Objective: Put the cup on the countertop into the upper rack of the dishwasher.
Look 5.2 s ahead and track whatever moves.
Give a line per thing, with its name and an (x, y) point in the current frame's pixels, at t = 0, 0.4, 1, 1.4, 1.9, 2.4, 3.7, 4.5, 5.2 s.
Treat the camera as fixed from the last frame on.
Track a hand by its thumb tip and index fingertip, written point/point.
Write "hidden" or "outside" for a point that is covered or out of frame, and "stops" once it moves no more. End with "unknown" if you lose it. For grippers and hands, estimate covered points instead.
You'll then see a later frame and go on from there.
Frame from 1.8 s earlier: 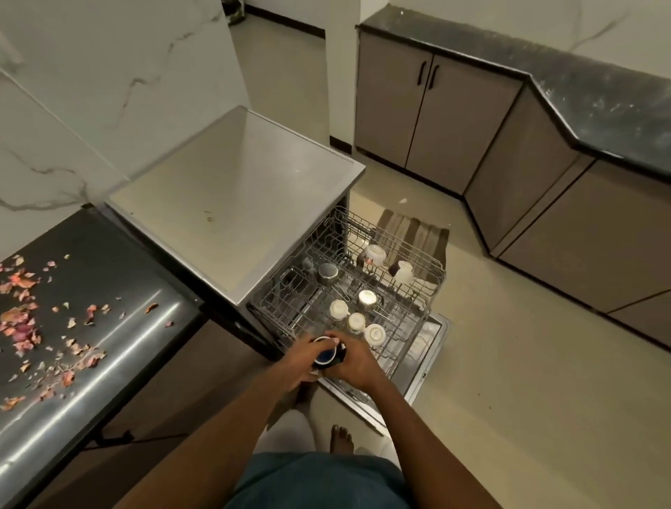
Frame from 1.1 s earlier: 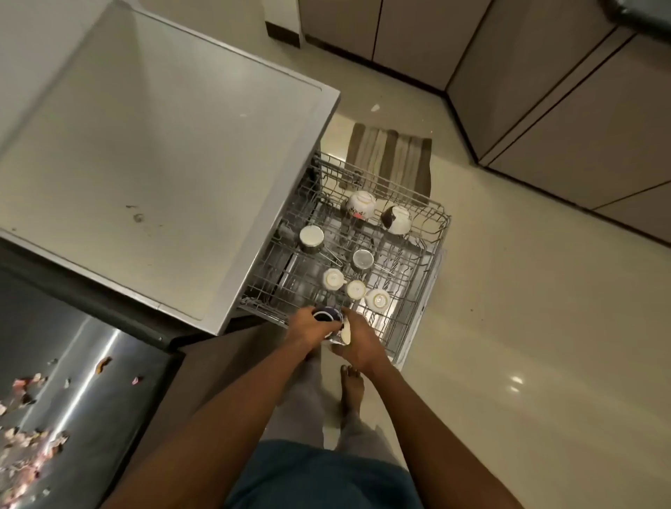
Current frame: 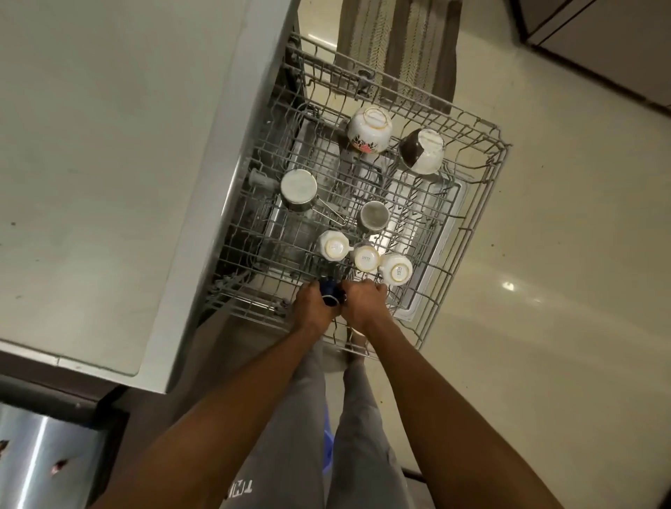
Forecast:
left hand: (342, 308)/(326, 293) (347, 311)/(325, 287) (315, 314)/(309, 317) (311, 421)/(311, 416) outside outside outside outside outside
right hand: (343, 304)/(341, 296) (343, 302)/(343, 298) (387, 330)/(374, 321) (376, 410)/(367, 402) outside/(218, 506) outside outside outside outside

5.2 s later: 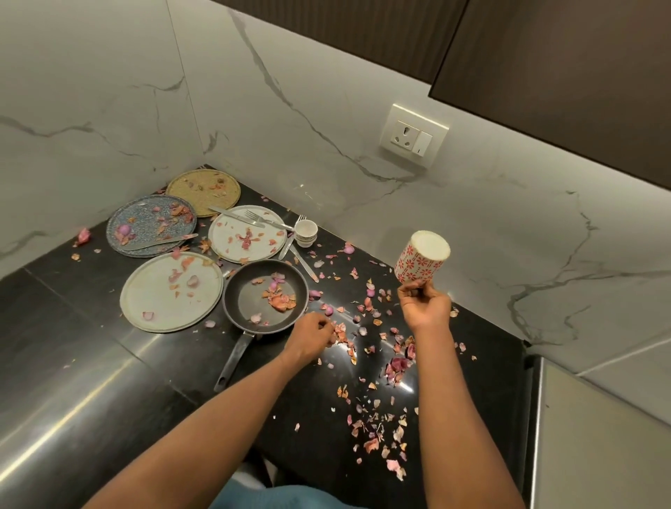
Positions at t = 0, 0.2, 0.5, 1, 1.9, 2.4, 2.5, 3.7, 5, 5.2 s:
red floral mug: (421, 259) (423, 267) (400, 303) (372, 374) outside outside outside outside outside outside
left hand: (329, 326)/(332, 335) (326, 329)/(327, 341) (343, 321)/(341, 335) (361, 366)/(359, 370) outside outside outside outside outside outside
right hand: (420, 287)/(417, 274) (420, 299)/(419, 283) (400, 335)/(396, 318) (378, 406)/(366, 393) outside outside outside outside outside outside

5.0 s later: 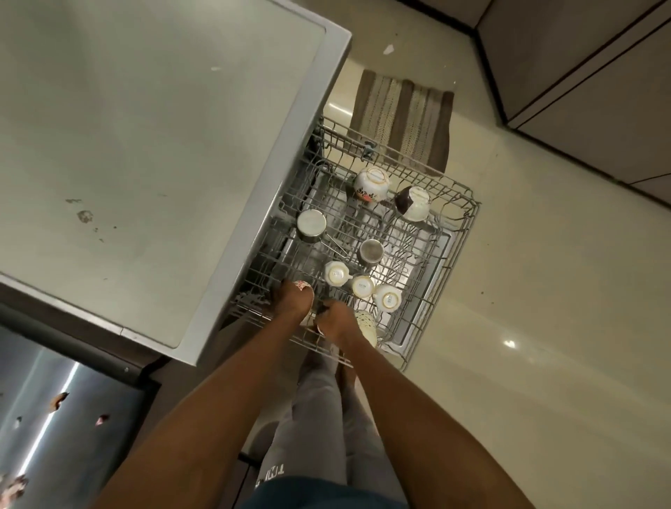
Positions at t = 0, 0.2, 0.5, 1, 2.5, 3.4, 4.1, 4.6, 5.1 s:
left hand: (308, 291)/(289, 283) (304, 301)/(305, 301) (296, 351)/(295, 344) (226, 468)/(231, 490) outside outside outside outside outside
right hand: (321, 320)/(317, 319) (353, 323)/(351, 318) (377, 355)/(375, 342) (291, 437)/(287, 439) outside outside outside outside outside

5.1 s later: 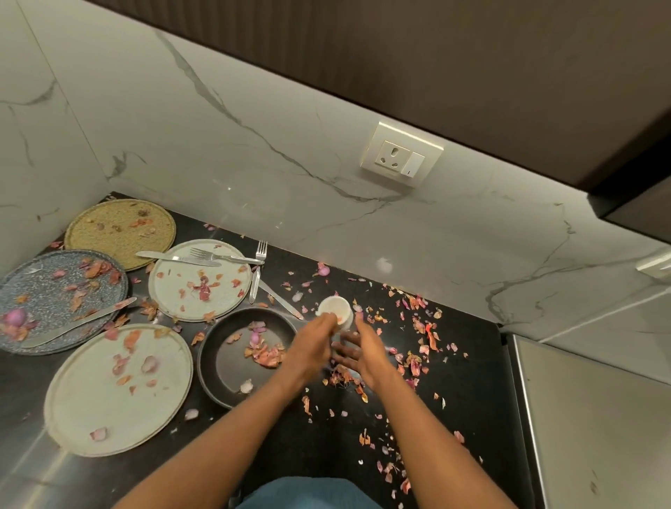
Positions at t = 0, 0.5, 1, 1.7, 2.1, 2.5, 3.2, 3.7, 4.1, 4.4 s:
small white teacup stack: (334, 314) (389, 351) (404, 386) (465, 486) outside outside outside outside outside outside
left hand: (334, 334)/(337, 330) (400, 373)/(376, 331) (417, 419)/(409, 386) outside/(482, 478) outside outside outside outside outside outside
right hand: (354, 317)/(344, 325) (400, 336)/(394, 339) (416, 368)/(401, 366) (486, 493)/(469, 489) outside outside outside outside outside outside

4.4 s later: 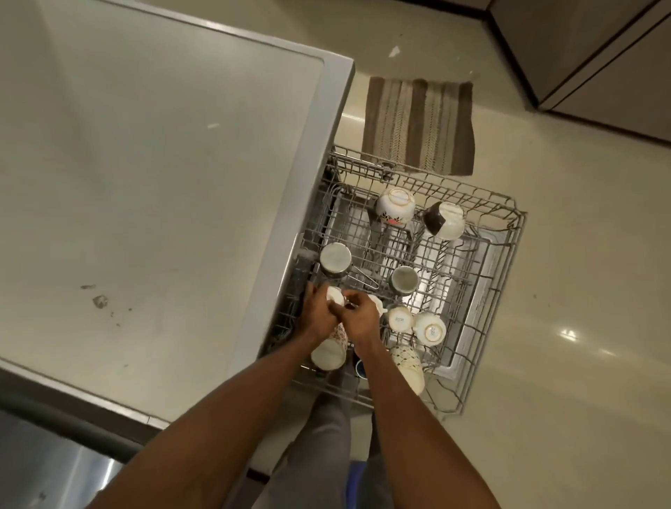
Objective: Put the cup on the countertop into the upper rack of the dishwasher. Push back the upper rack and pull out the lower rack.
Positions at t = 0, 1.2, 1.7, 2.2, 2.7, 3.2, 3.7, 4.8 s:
upper dishwasher rack: (396, 278) (396, 278) (396, 278) (396, 278) (396, 278) (396, 278) (396, 278) (394, 292)
left hand: (335, 310)/(334, 296) (341, 303)/(311, 275) (373, 375)/(354, 342) (460, 445)/(453, 422) outside (584, 496)/(576, 482) (583, 405)/(553, 384) (490, 355)/(480, 346)
right hand: (332, 308)/(344, 298) (359, 305)/(357, 298) (425, 354)/(414, 344) (507, 441)/(491, 431) outside/(572, 508) (653, 438)/(629, 431) (590, 308)/(555, 307) (522, 274)/(500, 281)

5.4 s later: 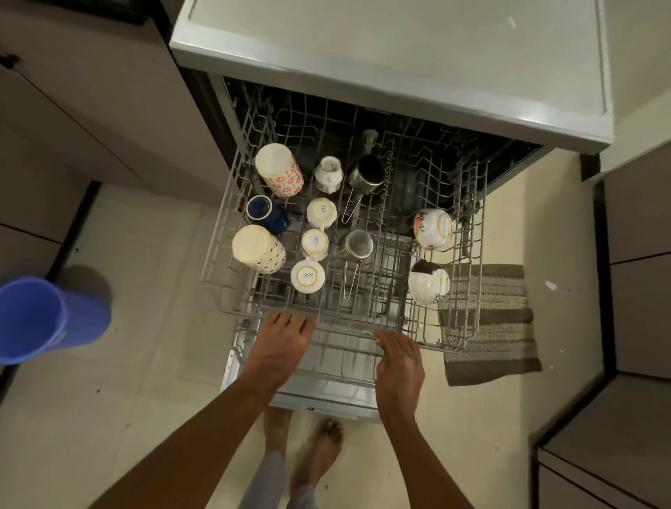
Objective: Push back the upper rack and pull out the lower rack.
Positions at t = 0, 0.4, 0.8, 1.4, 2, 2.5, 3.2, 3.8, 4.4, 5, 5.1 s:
upper dishwasher rack: (349, 217) (355, 200) (360, 181) (364, 166) (369, 156) (370, 154) (370, 146) stops
left hand: (288, 344)/(298, 328) (300, 314)/(306, 300) (315, 295)/(320, 259) (339, 262)/(326, 224) (361, 188)/(338, 147) (356, 187)/(340, 146) (349, 320)/(325, 282) outside/(63, 432) outside outside outside
right hand: (388, 375)/(376, 339) (394, 341)/(384, 311) (397, 311)/(390, 280) (403, 258)/(395, 234) (407, 170)/(403, 160) (406, 180)/(404, 168) (390, 312)/(408, 282) (226, 472)/(274, 392) outside outside outside

